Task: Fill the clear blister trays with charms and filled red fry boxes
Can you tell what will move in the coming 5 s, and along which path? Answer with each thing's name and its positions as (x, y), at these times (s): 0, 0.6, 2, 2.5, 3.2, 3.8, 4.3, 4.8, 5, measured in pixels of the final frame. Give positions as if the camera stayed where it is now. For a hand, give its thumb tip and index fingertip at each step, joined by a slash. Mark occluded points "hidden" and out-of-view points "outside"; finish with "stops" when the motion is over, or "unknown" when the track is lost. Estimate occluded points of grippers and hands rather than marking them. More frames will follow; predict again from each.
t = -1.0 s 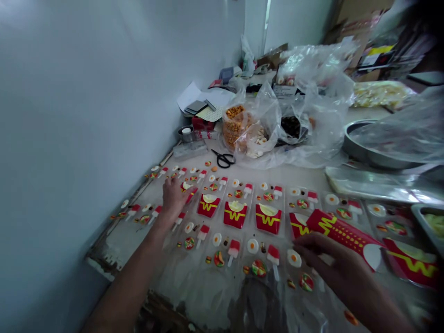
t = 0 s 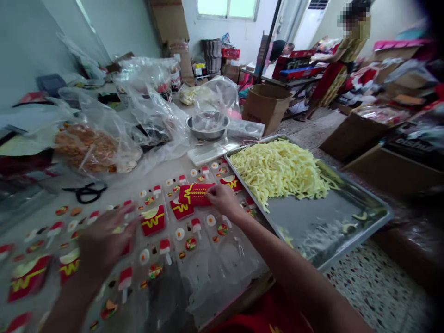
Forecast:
red fry box: hidden (246, 199) (269, 193) (274, 202) (283, 203) (304, 183) (296, 185) (259, 193) (258, 196)
left hand: (135, 218)/(135, 200) (244, 209)/(249, 178) (275, 201)/(271, 174) (276, 211)/(278, 182) (279, 212)/(285, 187) (318, 194)/(312, 174) (310, 198)/(298, 170) (274, 206)/(261, 177) (270, 206)/(258, 180)
right hand: (208, 194)/(208, 197) (255, 208)/(254, 208) (321, 207)/(314, 208) (306, 211)/(306, 211) (301, 215)/(301, 216) (312, 183)/(308, 182) (319, 219)/(319, 220) (305, 222)/(304, 223) (283, 212)/(281, 216)

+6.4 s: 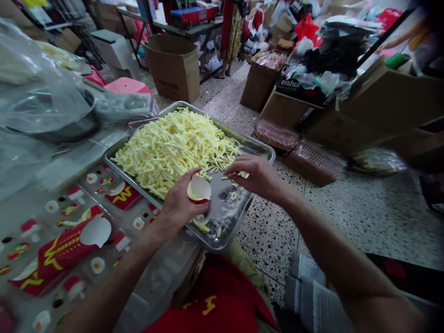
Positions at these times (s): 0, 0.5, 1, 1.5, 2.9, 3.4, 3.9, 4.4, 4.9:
red fry box: (198, 191) (184, 201) (207, 203) (209, 199) hidden hidden hidden hidden hidden
red fry box: hidden hidden hidden hidden hidden hidden hidden (76, 237) (176, 215)
stack of nested red fry boxes: (73, 244) (73, 244) (73, 244) (73, 244) (73, 244) (73, 244) (74, 250) (68, 249) (62, 247)
left hand: (205, 201)/(200, 171) (195, 208)/(188, 178) (212, 213)/(210, 181) (214, 208)/(205, 184) unknown
right hand: (229, 178)/(222, 181) (237, 181)/(236, 182) (236, 190)/(234, 189) (215, 190)/(214, 187) unknown

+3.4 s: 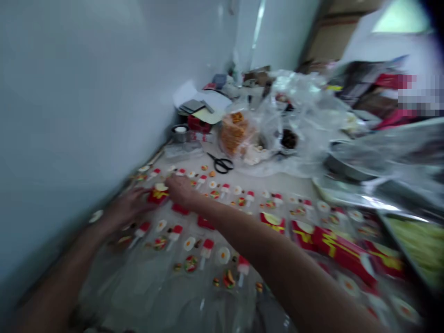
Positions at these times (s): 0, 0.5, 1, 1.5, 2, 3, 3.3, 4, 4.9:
red fry box: hidden hidden (371, 252) outside outside outside outside outside outside
stack of nested red fry boxes: (343, 253) (337, 245) (328, 237) (320, 229) stops
left hand: (154, 201)/(151, 193) (278, 207)/(280, 198) (358, 265)/(368, 243) outside outside outside outside outside outside
right hand: (168, 189)/(166, 190) (393, 271)/(382, 269) (398, 266)/(385, 267) outside outside unknown

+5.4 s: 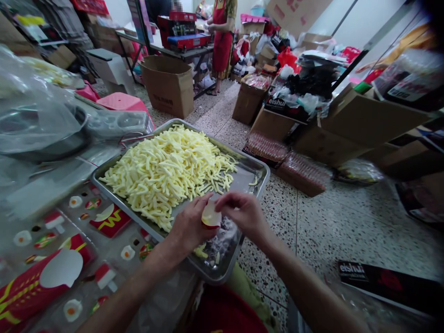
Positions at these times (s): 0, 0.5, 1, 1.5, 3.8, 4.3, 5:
stack of nested red fry boxes: (38, 284) (38, 284) (38, 284) (38, 284) (38, 284) (38, 284) (91, 278)
right hand: (220, 205)/(216, 208) (233, 193)/(228, 187) (229, 193)/(226, 189) (219, 215)/(214, 205) unknown

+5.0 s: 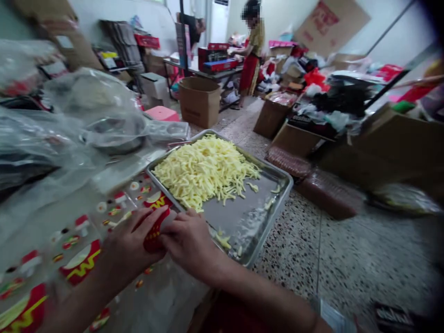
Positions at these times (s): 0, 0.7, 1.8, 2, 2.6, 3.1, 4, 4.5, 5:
red fry box: (160, 229) (201, 221) (240, 206) (229, 211) (229, 223) (218, 216) (220, 213) (229, 226) (219, 225)
stack of nested red fry boxes: (148, 240) (164, 234) stops
left hand: (163, 237)/(168, 208) (201, 228)/(204, 199) (234, 218)/(236, 195) (231, 222)/(234, 197) (229, 233)/(225, 203) (219, 226)/(216, 195) (222, 222)/(217, 195) (228, 233)/(232, 207) (225, 235)/(219, 203)
right hand: (161, 239)/(163, 239) (234, 195)/(232, 198) (243, 202)/(241, 203) (232, 212)/(227, 217) (242, 208)/(241, 210) (235, 194)/(233, 195) (242, 202)/(239, 202) (234, 224)/(227, 228) (235, 194)/(228, 197)

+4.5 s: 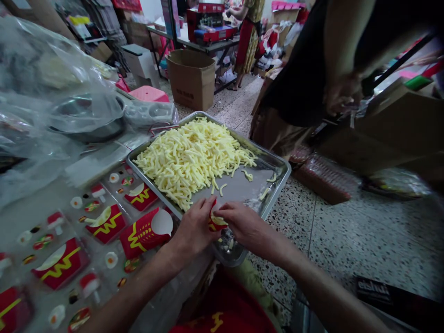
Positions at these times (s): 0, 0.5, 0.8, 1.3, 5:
red fry box: (216, 220) (204, 221) (195, 224) (195, 221) hidden
stack of nested red fry boxes: (146, 232) (146, 232) (146, 232) (146, 232) (136, 244)
left hand: (216, 228)/(220, 200) (211, 231)/(204, 197) (200, 233)/(195, 198) (202, 229)/(194, 198) unknown
right hand: (221, 220)/(213, 224) (223, 186)/(215, 190) (224, 189)/(215, 194) (232, 210)/(230, 211) (147, 238)/(160, 236)

